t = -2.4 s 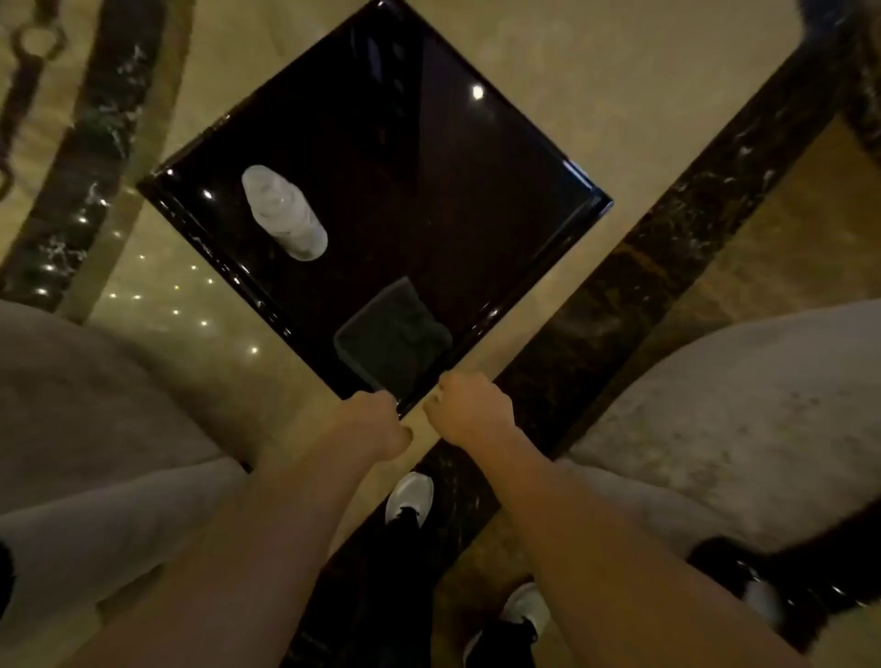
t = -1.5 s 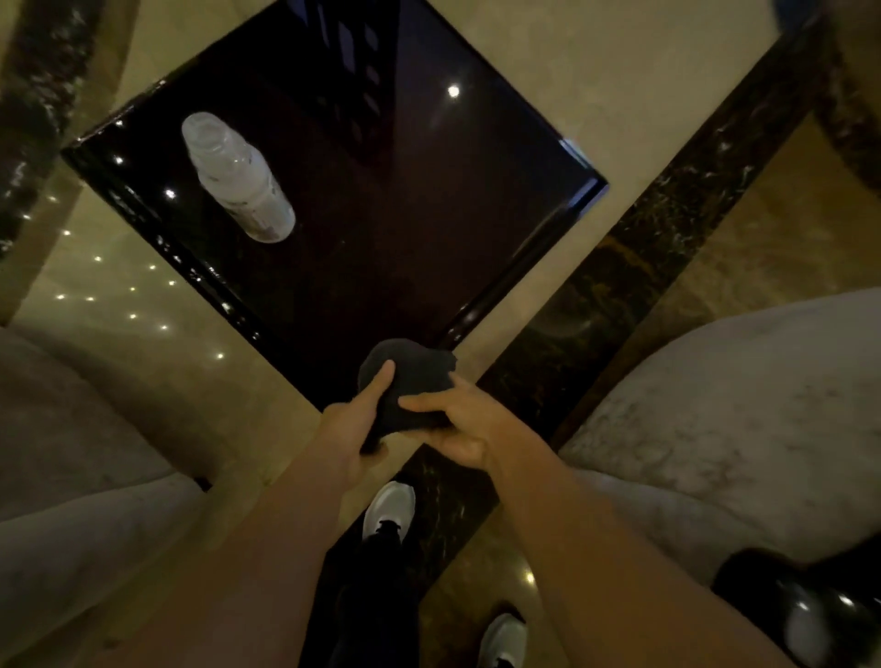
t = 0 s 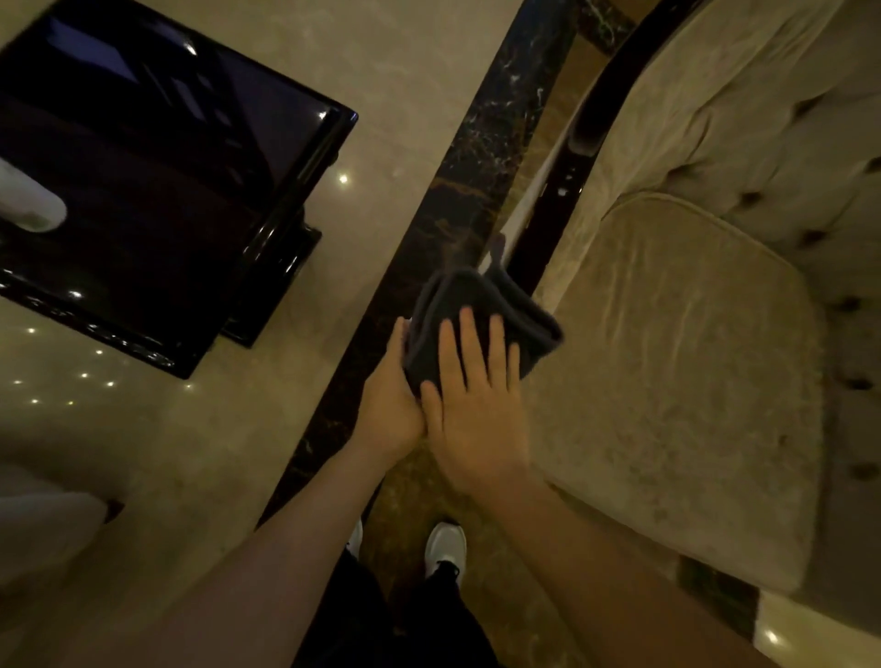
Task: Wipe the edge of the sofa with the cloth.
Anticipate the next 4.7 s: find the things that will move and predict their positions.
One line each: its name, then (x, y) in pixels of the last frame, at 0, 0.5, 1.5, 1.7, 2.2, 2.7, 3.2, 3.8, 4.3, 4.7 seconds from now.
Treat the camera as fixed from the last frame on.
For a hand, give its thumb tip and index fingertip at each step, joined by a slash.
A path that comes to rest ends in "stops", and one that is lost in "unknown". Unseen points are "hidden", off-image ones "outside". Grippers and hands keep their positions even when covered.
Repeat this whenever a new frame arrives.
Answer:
dark gray cloth: (475, 325) (470, 319) (581, 151) (603, 119) outside outside outside outside outside outside
left hand: (433, 368)/(419, 325) (425, 360)/(430, 342) (576, 254)/(505, 200) (567, 230)/(513, 167) (648, 93)/(594, 23) outside outside outside outside outside
right hand: (429, 371)/(451, 320) (412, 360)/(419, 308) (545, 187)/(544, 139) (570, 154)/(567, 98) (654, 14)/outside outside outside outside outside outside

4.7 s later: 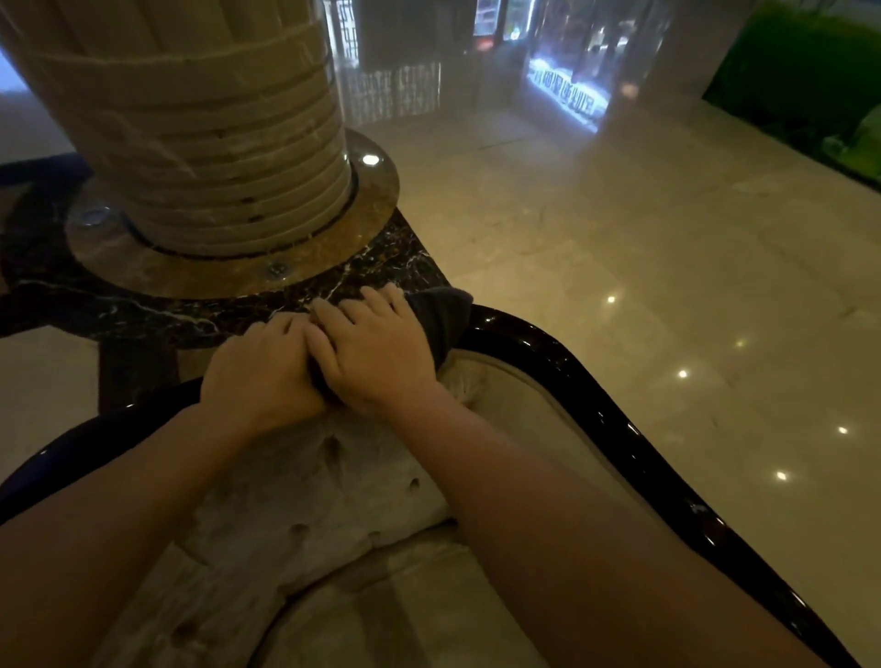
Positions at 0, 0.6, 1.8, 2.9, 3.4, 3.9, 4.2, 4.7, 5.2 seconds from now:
dark gray cloth: (406, 331) (582, 393) outside outside outside outside outside outside outside
left hand: (356, 396)/(320, 327) (494, 387)/(479, 302) (822, 635)/(784, 593) outside outside outside outside outside outside
right hand: (317, 325)/(324, 308) (546, 341)/(547, 346) outside/(840, 657) outside outside outside outside outside outside

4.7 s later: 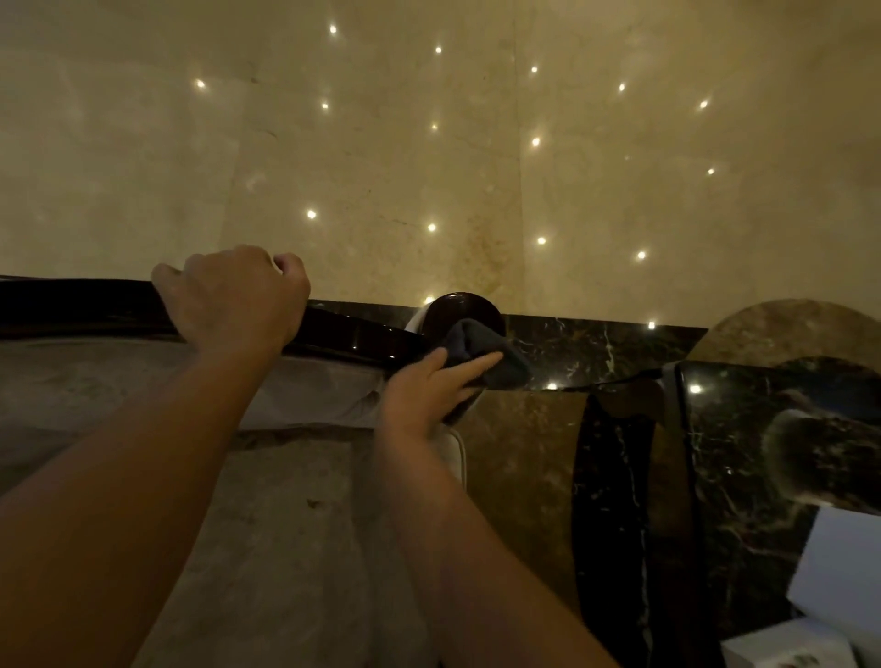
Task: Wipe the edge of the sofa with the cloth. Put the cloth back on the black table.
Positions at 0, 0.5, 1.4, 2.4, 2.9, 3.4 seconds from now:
dark gray cloth: (482, 358) (465, 288) (440, 255) hidden hidden outside
left hand: (282, 250)/(262, 300) (281, 249)/(266, 294) (299, 244)/(273, 258) unknown
right hand: (442, 350)/(494, 352) (470, 294)/(459, 286) (501, 160)/(413, 213) unknown

